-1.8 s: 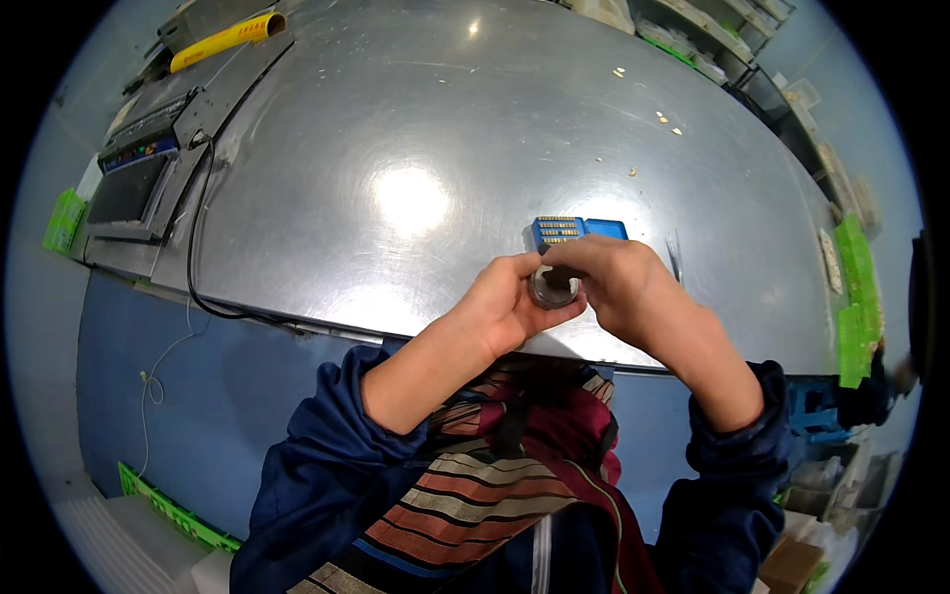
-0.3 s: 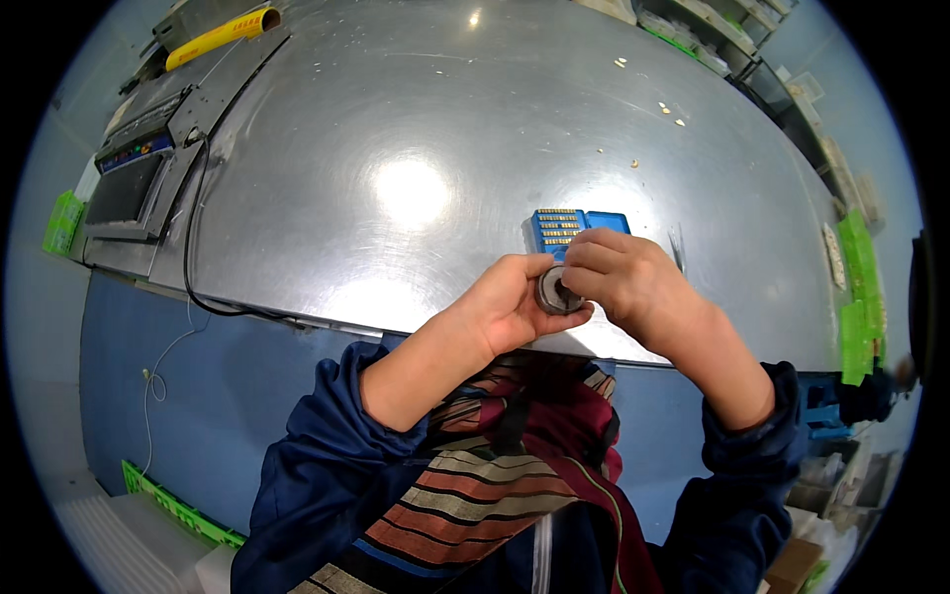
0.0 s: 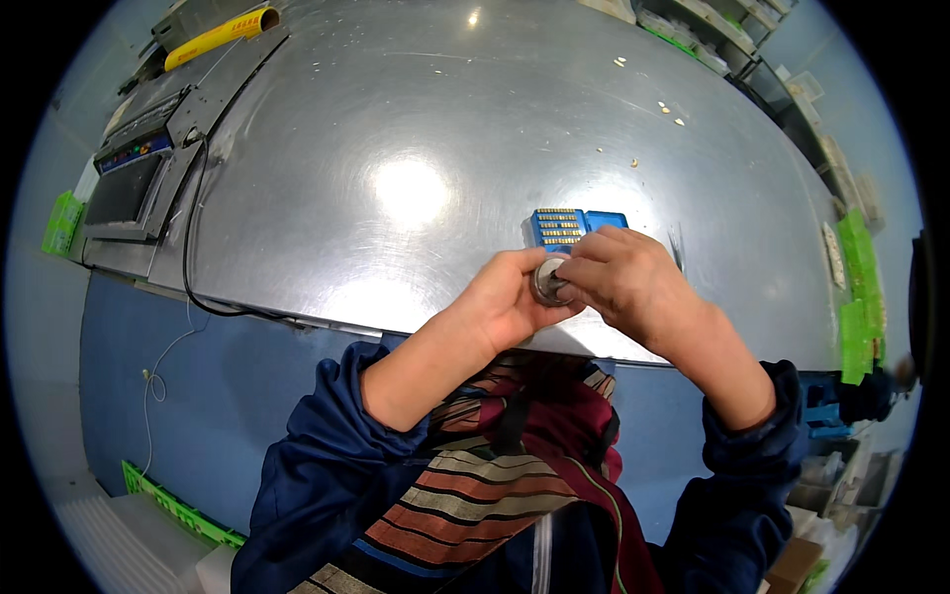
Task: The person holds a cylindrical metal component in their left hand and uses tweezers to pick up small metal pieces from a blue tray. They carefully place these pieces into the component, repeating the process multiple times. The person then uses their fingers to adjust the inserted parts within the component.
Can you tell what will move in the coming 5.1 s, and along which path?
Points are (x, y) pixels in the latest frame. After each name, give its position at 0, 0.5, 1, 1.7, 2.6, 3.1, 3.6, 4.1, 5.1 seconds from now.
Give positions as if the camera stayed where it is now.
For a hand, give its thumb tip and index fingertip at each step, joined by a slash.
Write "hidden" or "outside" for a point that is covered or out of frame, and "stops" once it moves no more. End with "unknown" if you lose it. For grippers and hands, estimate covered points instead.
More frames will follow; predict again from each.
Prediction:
cylindrical metal component: (552, 282) (555, 286) (552, 280) (555, 288) (550, 289) (554, 301) (554, 292) (557, 296) (552, 300)
flat dark metal key tool: (561, 281) (580, 271) (563, 276) (575, 281) (556, 286) (556, 296) (564, 284) (563, 291) hidden
right hand: (580, 294)/(569, 275) (565, 280)/(572, 249) (556, 311)/(569, 249) (589, 312)/(561, 249) (569, 308)/(565, 276) (585, 306)/(563, 287) (584, 289)/(593, 274) (574, 288)/(582, 277) (578, 299)/(557, 284)

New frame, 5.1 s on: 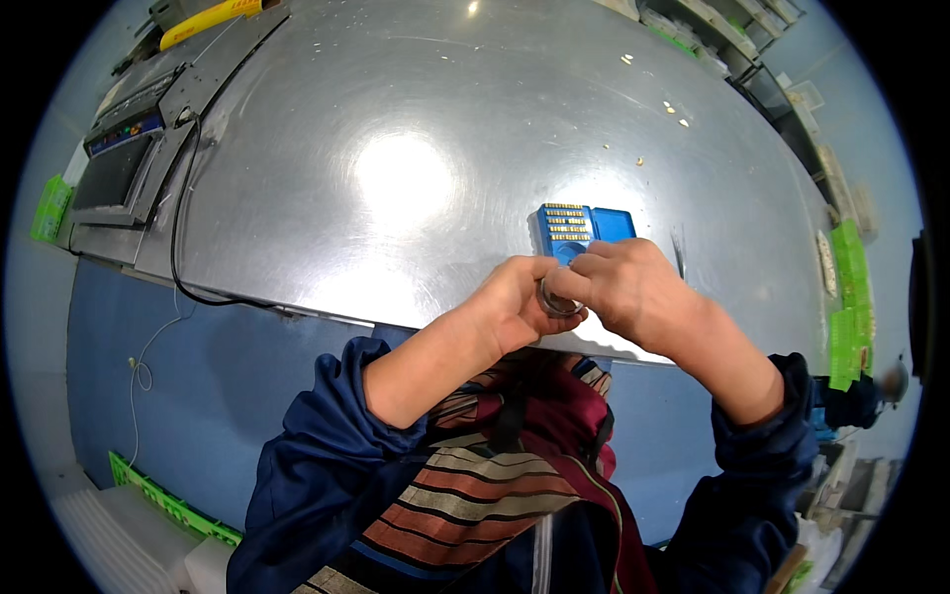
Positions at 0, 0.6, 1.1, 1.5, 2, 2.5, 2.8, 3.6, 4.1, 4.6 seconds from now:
cylindrical metal component: (557, 297) (561, 288) (554, 281) (555, 281) (555, 272) (555, 274) (538, 267) (633, 377) (674, 420) (731, 416)
flat dark metal key tool: hidden (571, 280) (579, 278) (572, 287) (586, 265) (586, 267) hidden hidden hidden hidden
left hand: (559, 265)/(580, 272) (556, 259)/(585, 265) (551, 254)/(580, 265) (549, 253)/(577, 261) (547, 243)/(575, 251) (548, 247)/(573, 253) (530, 239)/(558, 245) (652, 347)/(660, 366) (691, 395)/(693, 412) (741, 400)/(741, 410)
right hand: (585, 298)/(566, 282) (582, 260)/(578, 246) (566, 316)/(572, 258) (584, 296)/(572, 257) (602, 271)/(608, 268) (584, 273)/(583, 285) (587, 284)/(593, 302) (661, 419)/(666, 398) (674, 463)/(691, 450) (729, 449)/(747, 434)

